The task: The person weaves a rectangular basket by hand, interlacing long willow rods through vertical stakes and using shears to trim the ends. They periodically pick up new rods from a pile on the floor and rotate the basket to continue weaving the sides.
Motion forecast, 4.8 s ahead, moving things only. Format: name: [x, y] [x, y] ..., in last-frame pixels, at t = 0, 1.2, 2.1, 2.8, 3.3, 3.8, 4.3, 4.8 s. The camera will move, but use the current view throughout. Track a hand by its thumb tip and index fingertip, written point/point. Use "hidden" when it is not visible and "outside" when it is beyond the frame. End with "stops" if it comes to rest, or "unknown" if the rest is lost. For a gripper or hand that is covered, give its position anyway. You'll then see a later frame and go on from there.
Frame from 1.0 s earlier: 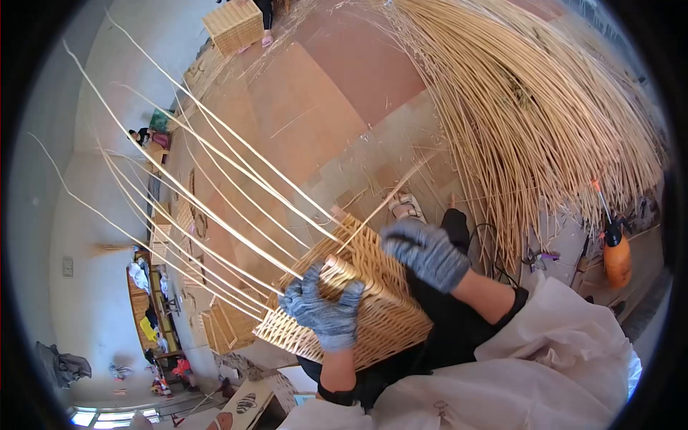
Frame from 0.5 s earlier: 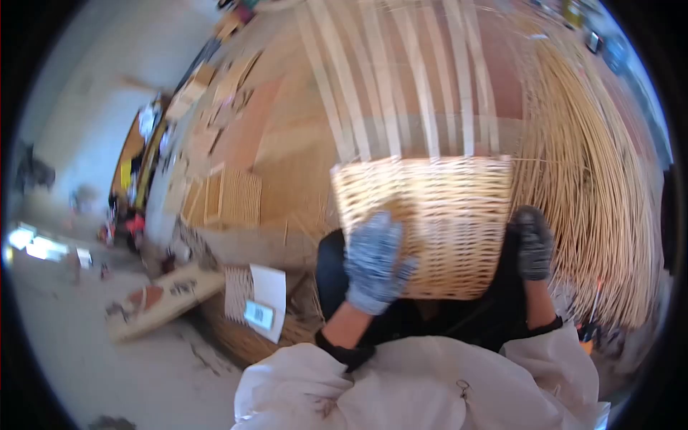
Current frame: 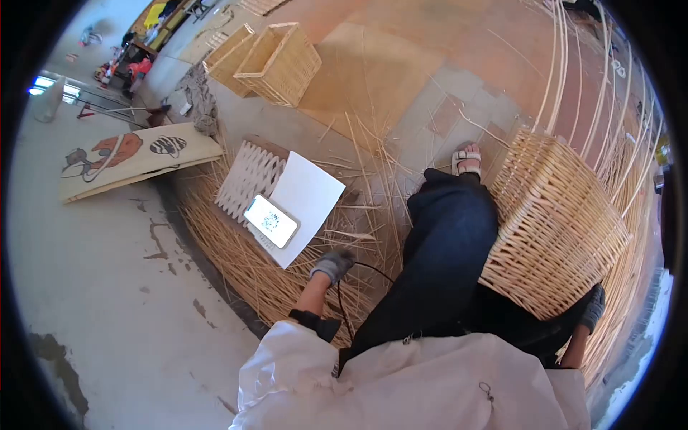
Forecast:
rectangular woven willow basket: [554, 224] [554, 224] [550, 228] [556, 229] [557, 226] [555, 223] [567, 243] [643, 234]
long willow rod: hidden [589, 289] [642, 249] [649, 254] [648, 261] [640, 267] hidden hidden
left hand: [354, 258]/[351, 255] [526, 216]/[533, 208] [613, 177]/[609, 162] [632, 188]/[620, 170] [632, 231]/[632, 203] [628, 241]/[638, 197] [621, 283]/[604, 190] unknown
right hand: [597, 288]/[598, 285] [617, 285]/[613, 282] [645, 241]/[640, 238] [648, 245]/[648, 240] [647, 249]/[646, 246] [612, 277]/[608, 269] [622, 286]/[622, 272] unknown

